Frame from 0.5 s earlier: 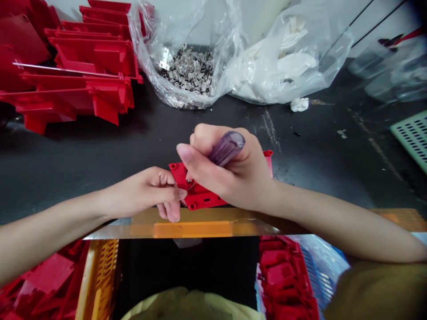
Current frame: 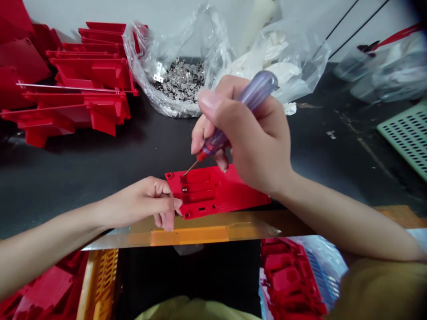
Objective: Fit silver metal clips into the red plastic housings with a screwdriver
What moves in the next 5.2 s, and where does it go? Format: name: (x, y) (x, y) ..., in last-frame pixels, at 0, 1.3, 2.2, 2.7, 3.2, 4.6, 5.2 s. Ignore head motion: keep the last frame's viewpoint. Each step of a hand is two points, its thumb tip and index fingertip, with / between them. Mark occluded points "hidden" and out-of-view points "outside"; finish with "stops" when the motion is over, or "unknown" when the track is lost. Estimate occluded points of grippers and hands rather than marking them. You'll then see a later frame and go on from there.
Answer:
purple-handled screwdriver: (230, 124) (218, 160) (210, 162) (239, 133) (215, 169) (214, 159) (215, 130)
red plastic housing: (218, 189) (213, 195) (213, 196) (215, 193) (215, 198) (214, 197) (218, 193)
right hand: (191, 104)/(218, 142) (168, 163)/(196, 181) (163, 165)/(206, 174) (183, 124)/(214, 162) (164, 168)/(205, 181) (161, 157)/(203, 180) (179, 114)/(210, 144)

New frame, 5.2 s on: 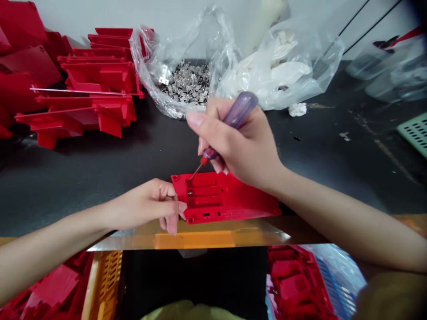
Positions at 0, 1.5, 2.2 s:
purple-handled screwdriver: (223, 132) (212, 149) (213, 147)
right hand: (185, 115)/(218, 146) (163, 148)/(217, 164) (171, 137)/(209, 167)

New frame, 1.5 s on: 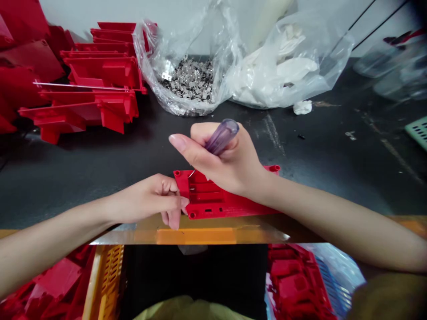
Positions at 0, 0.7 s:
right hand: (167, 142)/(221, 160) (175, 132)/(212, 163)

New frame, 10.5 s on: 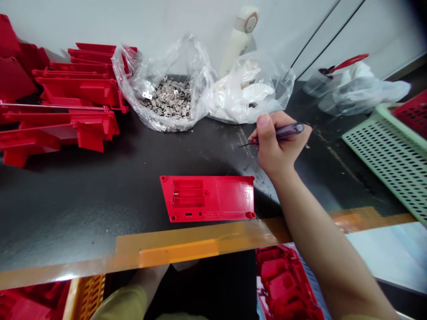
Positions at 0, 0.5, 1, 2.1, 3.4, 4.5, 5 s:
purple-handled screwdriver: (275, 135) (278, 133) (271, 135) (188, 162) (231, 221) (228, 223) (229, 225)
red plastic housing: (209, 198) (209, 198) (209, 198) (192, 195) (191, 202) (191, 198) (191, 198)
right hand: (262, 116)/(259, 143) (263, 116)/(260, 141) (248, 132)/(242, 138) (175, 176)/(174, 166) (226, 230)/(220, 220) (221, 231)/(219, 232) (220, 231)/(219, 232)

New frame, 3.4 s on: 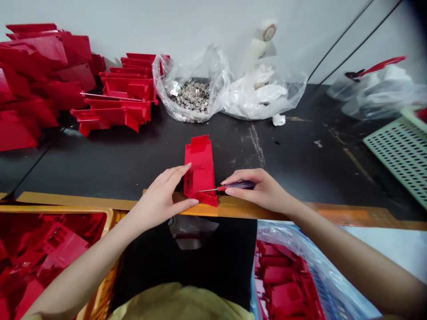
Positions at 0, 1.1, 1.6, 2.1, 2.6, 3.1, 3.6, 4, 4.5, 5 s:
purple-handled screwdriver: (231, 187) (227, 186) (229, 190) (229, 190) (228, 189) (227, 189) (228, 189) (226, 189) (225, 183) (236, 194)
left hand: (196, 200)/(193, 166) (200, 195)/(201, 167) (199, 192)/(202, 169) (202, 189)/(199, 174) (200, 190)/(197, 174) (199, 184)/(200, 173) (203, 189)/(200, 173) (204, 189)/(200, 174) (194, 180)/(199, 169) (209, 186)/(214, 172)
right hand: (226, 191)/(222, 187) (221, 191)/(219, 192) (221, 194)/(220, 195) (218, 192)/(226, 198) (217, 193)/(224, 202) (218, 193)/(222, 201) (217, 190)/(221, 204) (212, 189)/(224, 201) (217, 186)/(226, 196) (229, 194)/(223, 196)

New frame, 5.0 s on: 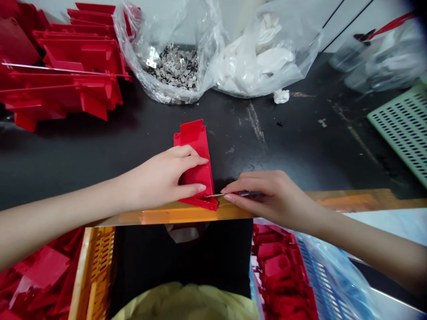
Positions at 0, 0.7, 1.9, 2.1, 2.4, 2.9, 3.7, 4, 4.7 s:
purple-handled screwdriver: (239, 194) (228, 196) (227, 196) (228, 197) (228, 197) (234, 194) (233, 190) (239, 192) (233, 191)
left hand: (204, 188)/(209, 167) (202, 191)/(207, 167) (200, 188)/(207, 168) (207, 196)/(206, 171) (204, 194)/(201, 171) (205, 192)/(200, 173) (204, 190)/(202, 170) (201, 178)/(207, 168) (198, 182)/(207, 168)
right hand: (230, 196)/(223, 196) (228, 198)/(225, 197) (227, 198)/(227, 198) (227, 198)/(225, 198) (226, 197)/(223, 198) (223, 193)/(221, 199) (221, 193)/(227, 207) (228, 191)/(233, 205) (224, 192)/(235, 204)

